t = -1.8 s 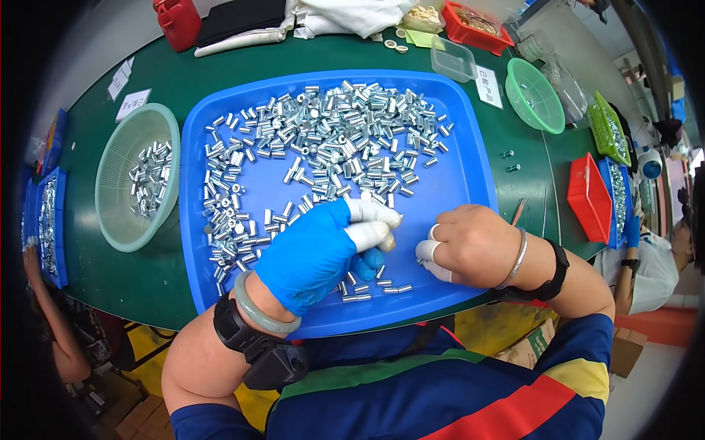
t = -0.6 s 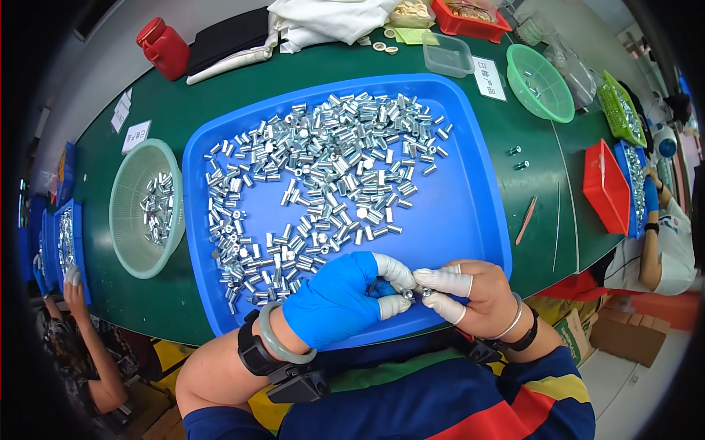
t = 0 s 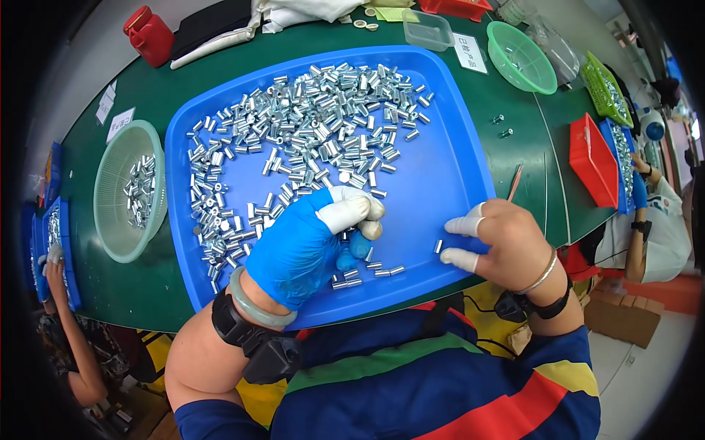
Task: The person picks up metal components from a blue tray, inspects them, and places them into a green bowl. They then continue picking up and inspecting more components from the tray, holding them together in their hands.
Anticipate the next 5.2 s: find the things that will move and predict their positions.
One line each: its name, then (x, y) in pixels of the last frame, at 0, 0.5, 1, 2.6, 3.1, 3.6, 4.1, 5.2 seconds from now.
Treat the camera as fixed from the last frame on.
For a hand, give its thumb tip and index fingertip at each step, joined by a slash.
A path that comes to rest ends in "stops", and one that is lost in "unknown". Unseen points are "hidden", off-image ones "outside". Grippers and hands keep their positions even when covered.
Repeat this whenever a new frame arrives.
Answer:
handful of silver metal sleeves: (347, 234) (359, 243) (334, 218) hidden (351, 239) (298, 194) hidden (331, 216)
pair of silver metal sleeves: hidden hidden (365, 220) (360, 205) (381, 237) hidden hidden hidden
left hand: (361, 207)/(381, 212) (397, 264)/(403, 243) (368, 231)/(364, 205) (365, 217)/(379, 213) (383, 248)/(389, 226) (292, 171)/(310, 175) (339, 180)/(351, 185) (374, 229)/(362, 203)
right hand: (458, 248)/(454, 226) (413, 252)/(404, 250) (383, 253)/(372, 242) (388, 206)/(351, 172) (398, 185)/(373, 133) (389, 180)/(378, 160) (386, 207)/(378, 199) (387, 217)/(367, 172)

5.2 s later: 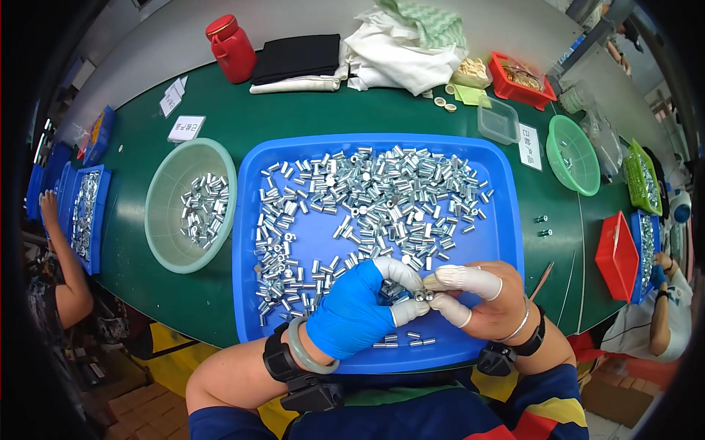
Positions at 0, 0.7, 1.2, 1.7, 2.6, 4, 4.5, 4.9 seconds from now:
handful of silver metal sleeves: (391, 291) (370, 281) (372, 281) (370, 280) (367, 279) hidden hidden hidden
left hand: (424, 309)/(419, 286) (367, 251)/(387, 260) (376, 248)/(395, 252) (376, 247)/(395, 251) (370, 244)/(393, 244) (420, 300)/(429, 313) (418, 300)/(428, 306) (418, 294)/(426, 308)
right hand: (437, 302)/(435, 271) (444, 264)/(444, 244) (426, 274)/(428, 264) (425, 301)/(424, 288) (414, 297)/(416, 291) (439, 309)/(428, 288) stops

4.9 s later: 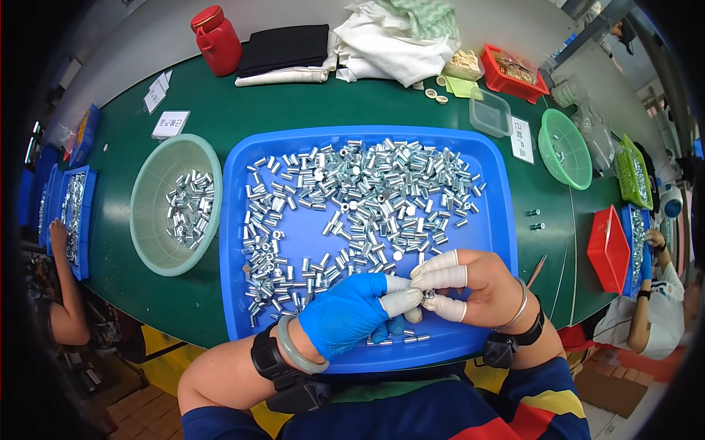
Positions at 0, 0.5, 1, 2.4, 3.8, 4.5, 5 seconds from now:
handful of silver metal sleeves: hidden (391, 293) (378, 301) (367, 279) (374, 286) (383, 301) (386, 306)
silver metal sleeve: (428, 296) (445, 273) (549, 227) stops
pair of silver metal sleeves: hidden hidden hidden hidden (444, 286) (453, 324) (456, 322)
left hand: (412, 291)/(420, 304) (398, 301)/(416, 295) (389, 288)/(408, 274) (372, 244)/(388, 253) (384, 251)/(402, 259) (393, 272)/(410, 279) (398, 276)/(414, 285)
right hand: (433, 306)/(418, 285) (443, 281)/(430, 270) (549, 236)/(550, 223) (456, 249)/(453, 242) (448, 289)/(449, 282) (453, 331)/(456, 323) (455, 329)/(460, 320)

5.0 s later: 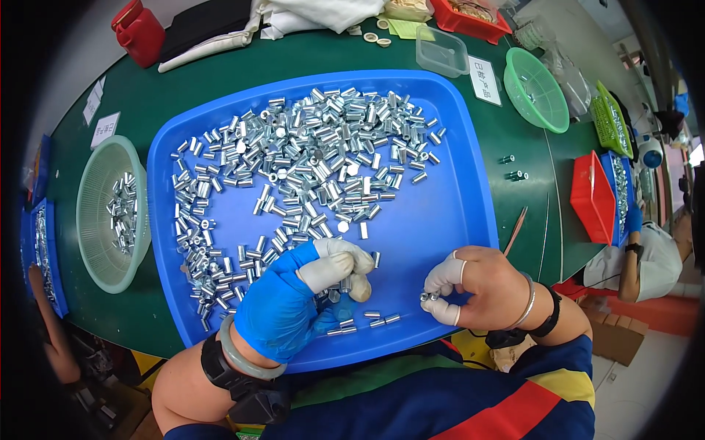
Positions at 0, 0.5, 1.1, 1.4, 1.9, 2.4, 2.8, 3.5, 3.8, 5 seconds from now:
handful of silver metal sleeves: (334, 293) (340, 295) (319, 273) (310, 257) (312, 258) (317, 260) (345, 282) (348, 287) (307, 259) (281, 236)
pair of silver metal sleeves: hidden hidden hidden hidden hidden hidden (416, 280) (357, 284) hidden hidden
left hand: (341, 255)/(366, 263) (348, 260)/(372, 269) (322, 237)/(349, 252) (306, 220)/(333, 226) (308, 220)/(329, 230) (308, 221)/(336, 224) (353, 253)/(377, 262) (349, 254)/(384, 268) (292, 217)/(327, 225) (260, 190)/(285, 205)
right hand: (429, 306)/(433, 295) (428, 309)/(432, 300) (426, 217)/(421, 194) (400, 223)/(400, 207) (411, 239)/(393, 229) (402, 223)/(404, 217) (417, 291)/(414, 277) (397, 288)/(390, 264) (388, 270)/(387, 249) (405, 286)/(413, 268)

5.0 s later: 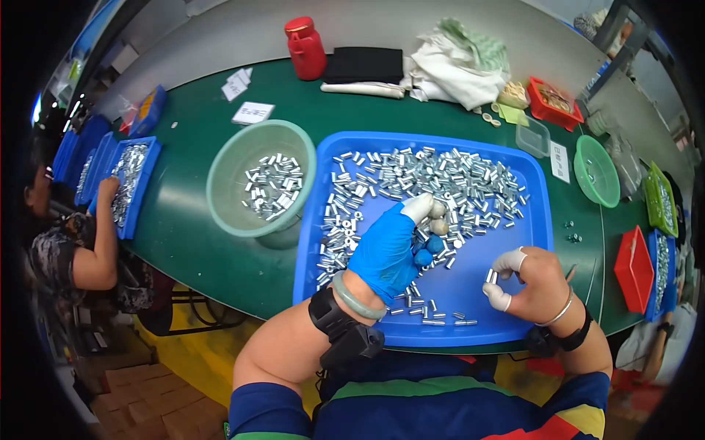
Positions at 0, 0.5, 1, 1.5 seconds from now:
handful of silver metal sleeves: (422, 233) (271, 184) stops
pair of silver metal sleeves: (491, 277) (457, 289) (473, 271) (458, 283)
left hand: (422, 198)/(433, 213) (256, 147)/(260, 146) (477, 286)/(476, 278) (456, 296)/(466, 277)
right hand: (489, 290)/(498, 276) (457, 298)/(465, 285) (474, 280)/(480, 266) (478, 274)/(470, 241)

